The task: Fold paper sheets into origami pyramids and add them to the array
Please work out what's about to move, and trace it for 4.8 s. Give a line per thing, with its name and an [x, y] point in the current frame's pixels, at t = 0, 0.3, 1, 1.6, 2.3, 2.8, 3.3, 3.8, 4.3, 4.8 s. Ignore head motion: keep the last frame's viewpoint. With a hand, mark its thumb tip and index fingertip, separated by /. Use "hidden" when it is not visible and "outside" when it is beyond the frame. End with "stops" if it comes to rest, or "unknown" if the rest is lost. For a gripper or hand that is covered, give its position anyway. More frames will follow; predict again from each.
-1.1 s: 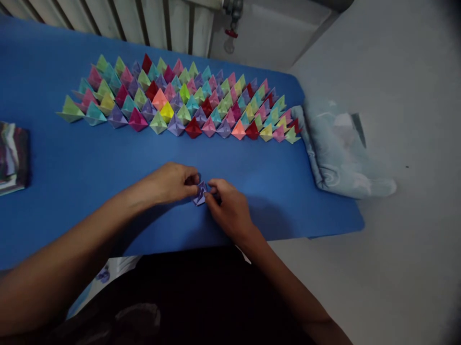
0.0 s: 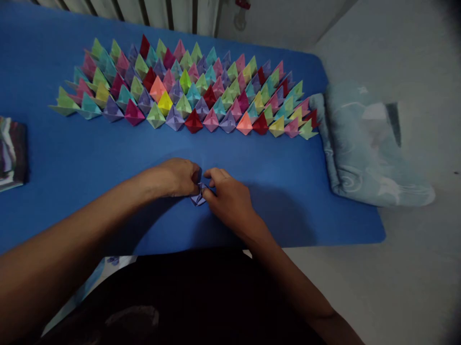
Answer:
small purple origami pyramid: [200, 195] [199, 193] [199, 194] [197, 195] [195, 196] [197, 189] [194, 174] [190, 174] [190, 178] [187, 179]
left hand: [195, 189]/[192, 185] [195, 187]/[192, 185] [190, 193]/[193, 186] [190, 187]/[190, 185] [189, 183]/[193, 176] [188, 164]/[192, 164] [171, 170]/[181, 172] [177, 161]/[182, 167] [178, 157]/[182, 165] [176, 162]/[177, 172]
right hand: [207, 186]/[202, 176] [206, 186]/[202, 177] [211, 191]/[209, 180] [215, 203]/[204, 196] [202, 209]/[197, 204] [206, 203]/[200, 202] [199, 185]/[196, 188] [201, 187]/[197, 191] [199, 192]/[194, 195] [195, 193]/[192, 195]

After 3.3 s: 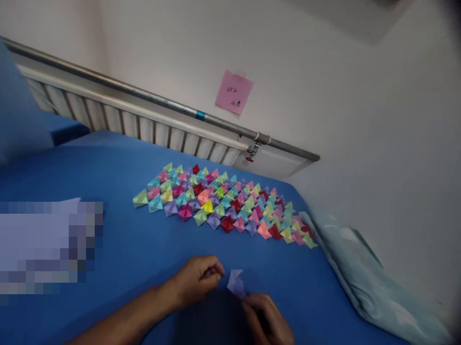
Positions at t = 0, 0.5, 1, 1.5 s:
left hand: [218, 279]/[220, 279] [227, 270]/[218, 271] [223, 264]/[217, 269] [223, 269]/[213, 278]
right hand: [243, 300]/[238, 303] [245, 302]/[242, 309] [245, 310]/[242, 314] [243, 311]/[239, 315]

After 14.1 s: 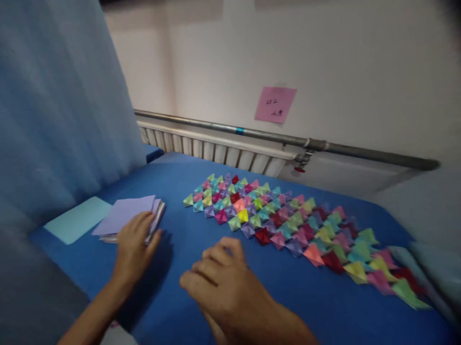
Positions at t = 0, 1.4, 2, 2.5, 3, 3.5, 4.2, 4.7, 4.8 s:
lavender paper sheet: [126, 213] [219, 304] [235, 332] outside [245, 329] [245, 321] outside [242, 342] [242, 338]
left hand: [163, 228]/[162, 215] outside [194, 297]/[195, 285] [226, 307]/[221, 276] [218, 312]/[217, 293] [215, 313]/[221, 308] outside outside outside
right hand: [201, 291]/[189, 288] outside/[260, 308] outside outside outside/[276, 323] outside/[268, 343] outside outside outside

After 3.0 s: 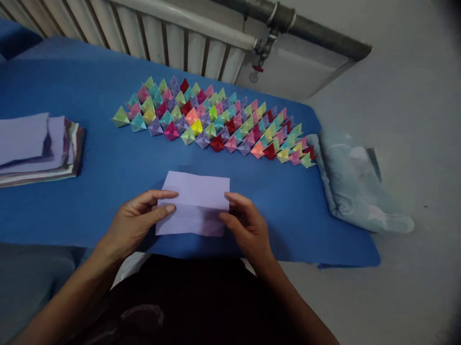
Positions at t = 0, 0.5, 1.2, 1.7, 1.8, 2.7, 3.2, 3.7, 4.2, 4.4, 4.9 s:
lavender paper sheet: [194, 203] [192, 197] [196, 216] [196, 213] [196, 211] [196, 205] [195, 205] [194, 207] [193, 211] [195, 213] [209, 233]
left hand: [175, 205]/[173, 194] [170, 206]/[177, 201] [193, 231]/[200, 232] [197, 230]/[203, 228] [194, 229]/[200, 226] [193, 220]/[188, 221] [194, 218]/[188, 221] [188, 221]/[198, 215] [197, 232]/[202, 223] [202, 231]/[201, 224] [194, 234]/[199, 231]
right hand: [223, 213]/[224, 195] [226, 212]/[218, 208] [217, 235]/[208, 227] [220, 229]/[213, 223] [221, 226]/[215, 223] [218, 218]/[220, 224] [218, 219]/[221, 224] [219, 219]/[219, 220] [223, 225]/[215, 219] [222, 228]/[216, 224] [208, 232]/[203, 218]

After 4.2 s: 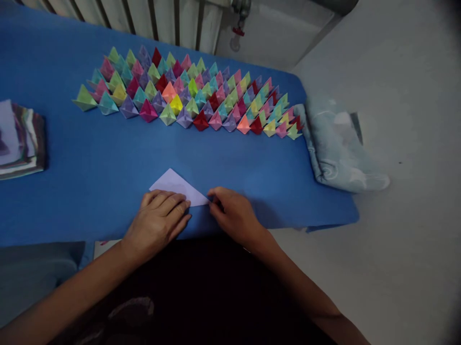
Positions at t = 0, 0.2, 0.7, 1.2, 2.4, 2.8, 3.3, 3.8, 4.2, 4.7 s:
lavender paper sheet: [178, 189] [180, 190] [190, 198] [192, 205] [191, 200] [189, 193] stops
left hand: [188, 212]/[192, 203] [192, 210]/[191, 204] [181, 211]/[186, 208] [171, 203]/[178, 198] [184, 212]/[187, 208] [186, 208]/[185, 206] [185, 204]/[182, 207] [172, 205]/[194, 201] [178, 206]/[196, 195] [182, 204]/[194, 191]
right hand: [214, 203]/[206, 198] [212, 204]/[206, 201] [195, 208]/[188, 194] [184, 188]/[178, 183] [216, 210]/[207, 205] [215, 202]/[214, 204] [216, 199]/[215, 204] [215, 200]/[212, 203] [208, 199]/[206, 203] [212, 201]/[206, 197]

